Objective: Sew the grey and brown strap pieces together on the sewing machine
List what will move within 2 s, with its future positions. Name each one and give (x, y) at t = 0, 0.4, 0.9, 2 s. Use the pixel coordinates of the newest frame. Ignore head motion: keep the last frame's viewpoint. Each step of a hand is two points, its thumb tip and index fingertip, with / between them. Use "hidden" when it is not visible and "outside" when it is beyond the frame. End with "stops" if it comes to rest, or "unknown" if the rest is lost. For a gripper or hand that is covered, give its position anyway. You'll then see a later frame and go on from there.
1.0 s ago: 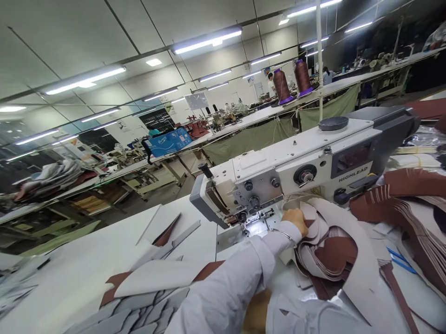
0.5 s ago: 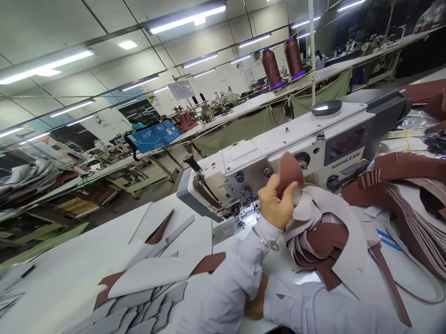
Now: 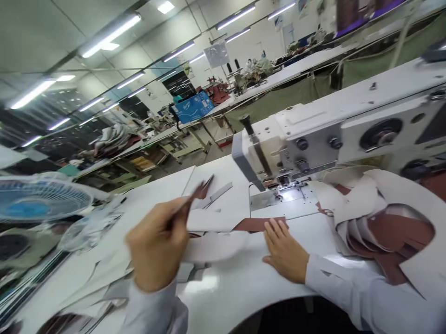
curved grey and brown piece: (192, 204) (216, 231) (228, 218) (231, 207)
brown strap with grey panel: (230, 238) (197, 221) (202, 210) (201, 203)
left hand: (192, 214)/(200, 205) (259, 227)/(267, 223) (264, 220)/(272, 219) (271, 206)/(276, 207)
right hand: (260, 259)/(262, 231) (249, 257)/(254, 231) (244, 251)/(253, 227) (255, 233)/(264, 214)

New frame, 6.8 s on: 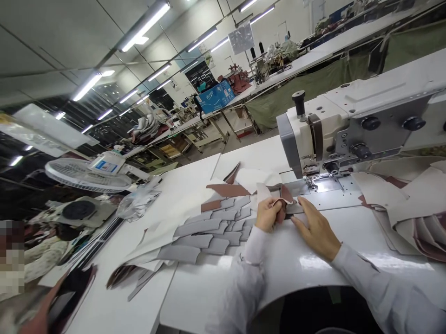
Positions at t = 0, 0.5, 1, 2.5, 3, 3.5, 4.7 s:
curved grey and brown piece: (276, 203) (276, 245) (277, 242) hidden hidden hidden hidden
brown strap with grey panel: (244, 186) (251, 183) (254, 185) hidden hidden hidden hidden
brown strap with grey panel: hidden hidden hidden hidden hidden (260, 257) (256, 197)
left hand: (284, 201)/(288, 203) (268, 220)/(270, 221) (265, 217)/(267, 221) unknown
right hand: (296, 217)/(297, 200) (281, 221)/(278, 207) (279, 217)/(279, 225) unknown

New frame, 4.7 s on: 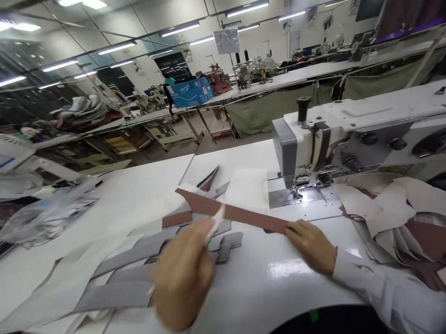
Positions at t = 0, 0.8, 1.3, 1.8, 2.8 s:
brown strap with grey panel: (240, 210) (239, 197) (239, 196) (236, 196) (232, 196)
small grey and brown piece: (217, 223) (247, 215) (246, 214) (246, 214) (247, 209)
left hand: (217, 240)/(232, 221) (291, 214)/(295, 212) (297, 215)/(301, 215) (296, 215)/(299, 215) (298, 206)/(301, 204)
right hand: (295, 234)/(286, 232) (272, 245)/(274, 221) (271, 247)/(276, 225) (271, 245)/(275, 224) (276, 229)/(281, 216)

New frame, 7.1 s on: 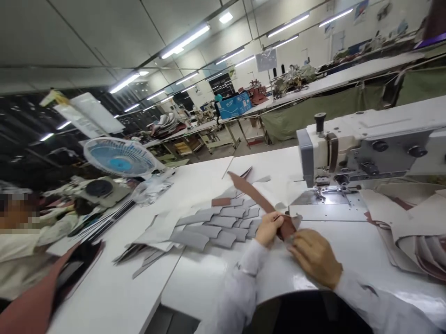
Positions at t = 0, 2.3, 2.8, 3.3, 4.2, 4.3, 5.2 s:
brown strap with grey panel: hidden (267, 212) (283, 205) (279, 198) (276, 210) (274, 210) (265, 201)
curved grey and brown piece: hidden hidden (436, 204) (339, 208) (267, 231) (268, 231) (267, 214)
left hand: (287, 217)/(292, 220) (229, 258)/(235, 246) (430, 226)/(434, 214) (325, 210)/(342, 209) (297, 232)/(311, 226) (295, 234)/(311, 228) (297, 204)/(302, 204)
right hand: (288, 244)/(290, 239) (324, 229)/(314, 223) (324, 243)/(320, 222) (312, 243)/(310, 225) (338, 238)/(332, 223) (365, 240)/(358, 222) (293, 243)/(296, 219)

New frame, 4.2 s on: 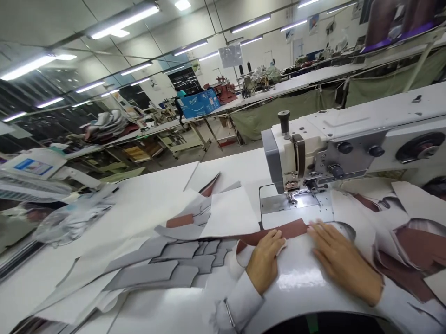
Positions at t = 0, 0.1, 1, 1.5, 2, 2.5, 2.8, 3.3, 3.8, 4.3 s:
brown strap with grey panel: (247, 227) (246, 227) (234, 219) (237, 212) (240, 210) (238, 210) (231, 206) (225, 206) stops
curved grey and brown piece: (238, 258) (239, 257) (235, 238) (241, 230) (242, 228) (240, 226) (239, 221) (240, 219) stops
left hand: (273, 250)/(287, 241) (271, 253)/(288, 242) (270, 219)/(276, 218) (288, 219)/(295, 220) (292, 214)/(296, 218) (288, 217)/(295, 216) (287, 211)/(293, 209) stops
right hand: (316, 250)/(308, 233) (340, 246)/(332, 227) (269, 263)/(271, 233) (264, 259)/(273, 230) (264, 255)/(275, 226) (265, 251)/(273, 222) (266, 236)/(274, 217) (265, 234)/(275, 217) (264, 235)/(274, 218) (262, 233)/(271, 219)

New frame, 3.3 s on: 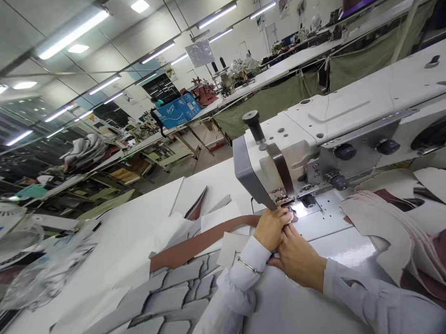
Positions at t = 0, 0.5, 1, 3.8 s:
brown strap with grey panel: (213, 236) (211, 237) (210, 237) (203, 233)
curved grey and brown piece: (233, 248) (234, 247) (234, 247) (239, 230)

